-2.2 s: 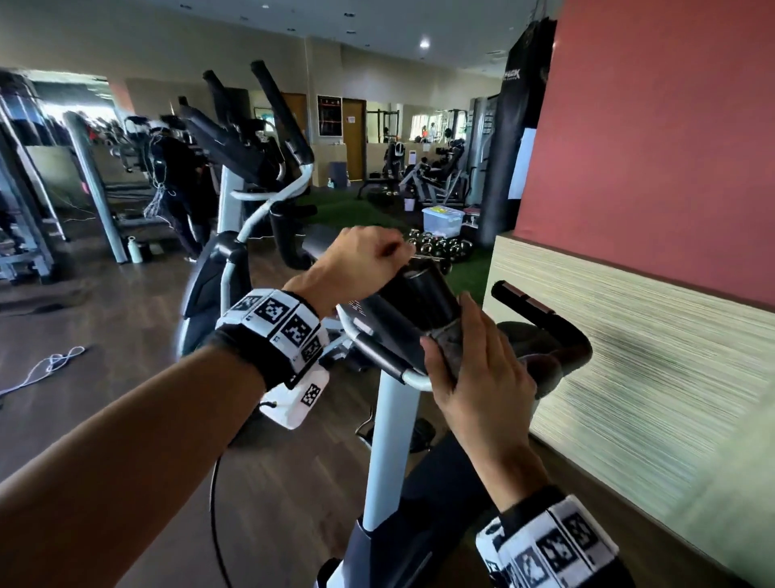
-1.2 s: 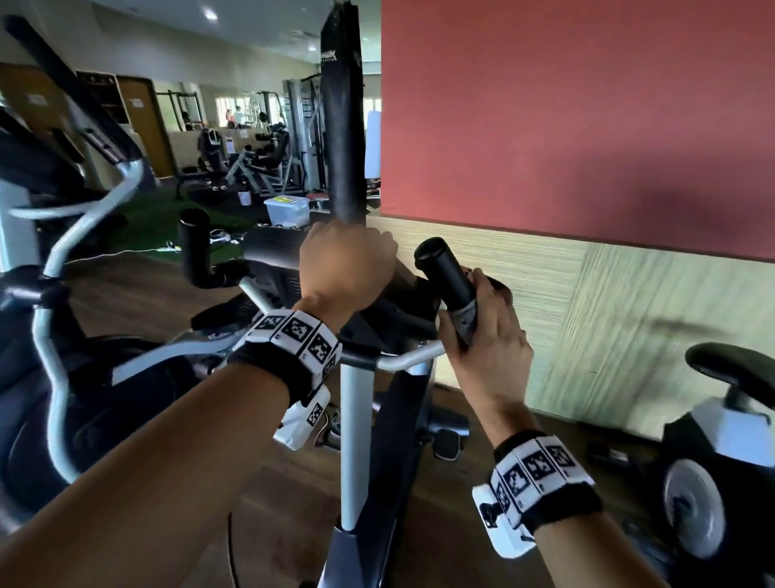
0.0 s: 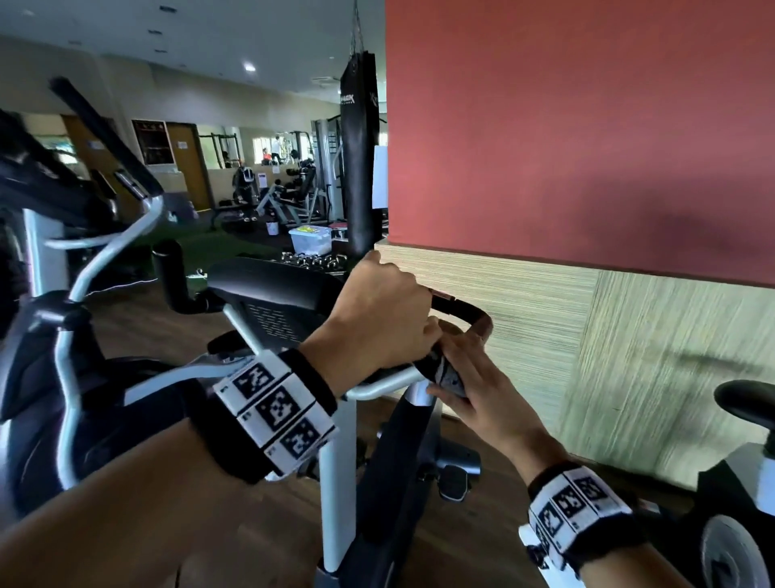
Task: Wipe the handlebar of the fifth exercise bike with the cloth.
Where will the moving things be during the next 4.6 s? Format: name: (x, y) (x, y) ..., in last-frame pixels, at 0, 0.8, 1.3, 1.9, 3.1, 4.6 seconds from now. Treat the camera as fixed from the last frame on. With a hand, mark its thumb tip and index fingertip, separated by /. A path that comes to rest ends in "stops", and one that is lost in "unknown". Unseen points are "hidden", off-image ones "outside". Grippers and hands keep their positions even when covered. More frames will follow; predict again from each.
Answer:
gray cleaning cloth: (449, 378) (468, 375) (466, 376) (456, 368) (455, 374) hidden
left hand: (442, 307)/(399, 312) (450, 342)/(420, 363) (469, 363)/(429, 351) (462, 341)/(433, 351) (475, 371)/(438, 343) unknown
right hand: (431, 385)/(436, 331) (459, 368)/(447, 352) (463, 392)/(454, 364) (458, 377)/(482, 342) (458, 384)/(484, 348) unknown

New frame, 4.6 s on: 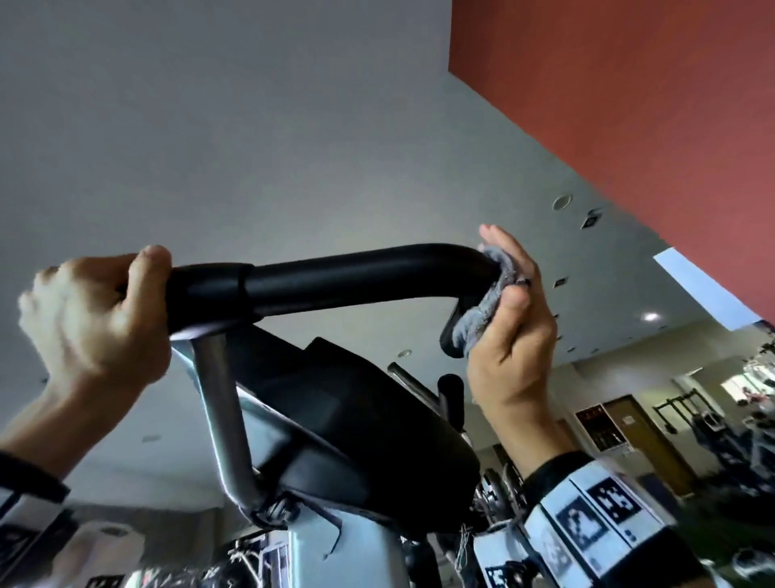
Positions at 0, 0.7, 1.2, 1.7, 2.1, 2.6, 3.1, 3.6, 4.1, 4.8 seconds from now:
gray cleaning cloth: hidden (482, 268) (312, 275) (248, 307) (91, 301) (263, 288) (238, 266) (194, 295) (230, 286) (421, 303)

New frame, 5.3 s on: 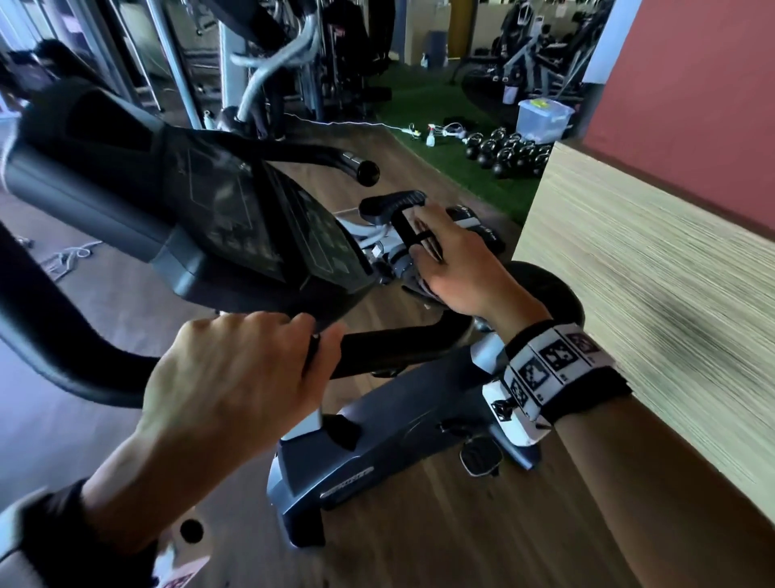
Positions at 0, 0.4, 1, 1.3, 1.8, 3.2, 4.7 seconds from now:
gray cleaning cloth: (419, 281) (427, 288) (404, 250) (404, 257) (406, 257) (435, 300) hidden
right hand: (408, 250)/(411, 207) (413, 258)/(449, 233) (399, 227)/(417, 224) (396, 236)/(419, 233) (388, 223)/(414, 205) (431, 282)/(434, 275) unknown

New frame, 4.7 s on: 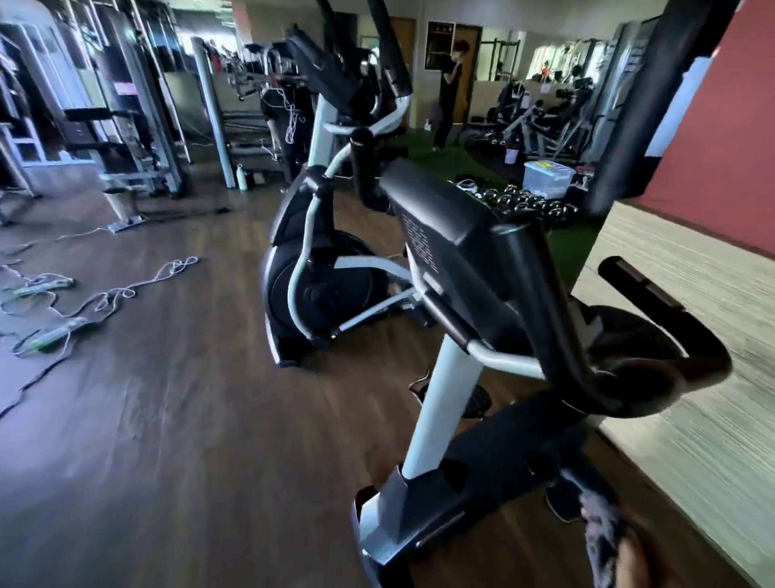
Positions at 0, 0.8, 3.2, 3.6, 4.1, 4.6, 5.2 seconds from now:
gray cleaning cloth: hidden hidden (354, 188) (352, 165) (376, 129) (370, 151) (369, 155)

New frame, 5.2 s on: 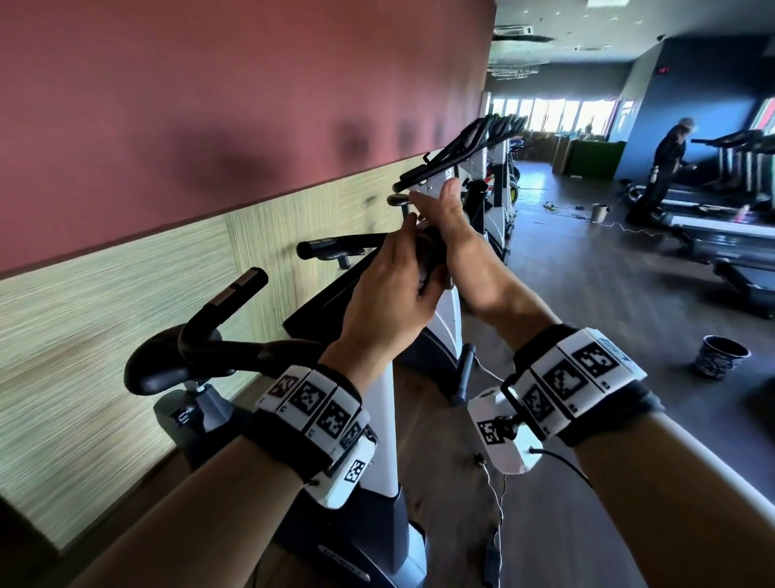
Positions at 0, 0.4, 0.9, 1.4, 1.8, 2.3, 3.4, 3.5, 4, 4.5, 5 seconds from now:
gray cleaning cloth: (427, 252) (425, 262) (427, 260) (417, 281) (413, 288) (408, 281) (429, 252) (432, 246) (426, 259) (414, 290) (334, 365)
left hand: (441, 270)/(413, 219) (436, 265)/(424, 227) (442, 269)/(425, 225) (432, 287)/(401, 236) (426, 309)/(392, 248) (436, 267)/(389, 237) (441, 246)/(406, 200) (440, 245)/(409, 200) (439, 252)/(399, 213) (432, 278)/(386, 243) (370, 365)/(341, 340)
right hand: (450, 178)/(411, 193) (423, 186)/(414, 195) (424, 184)/(411, 198) (444, 188)/(404, 202) (432, 208)/(423, 223) (428, 219)/(406, 231) (424, 219)/(411, 225) (425, 220)/(412, 226) (424, 220)/(411, 225) (427, 217)/(412, 221) (357, 308)/(366, 307)

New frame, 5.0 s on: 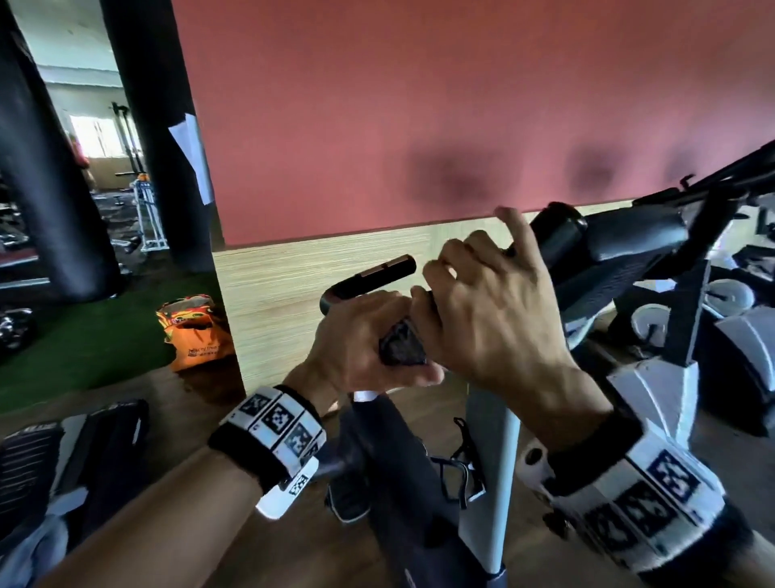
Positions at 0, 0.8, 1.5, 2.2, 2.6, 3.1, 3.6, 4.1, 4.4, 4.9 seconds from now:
gray cleaning cloth: (402, 344) (392, 346) (410, 339) (360, 329) (401, 363) (353, 334) (368, 298) (355, 308) (351, 323) (392, 361)
left hand: (442, 361)/(419, 323) (399, 363)/(388, 305) (427, 355)/(398, 310) (349, 329)/(358, 315) (389, 357)/(372, 312) (318, 322)/(324, 285) (364, 285)/(332, 281) (342, 304)/(325, 279) (309, 310)/(317, 285) (350, 338)/(366, 306)
right hand: (424, 279)/(449, 291) (416, 304)/(449, 334) (416, 303)/(432, 351) (422, 310)/(446, 314) (405, 318)/(434, 305) (317, 323)/(343, 311) (330, 307)/(353, 305) (326, 306)/(342, 317) (323, 320)/(339, 304) (385, 356)/(409, 320)

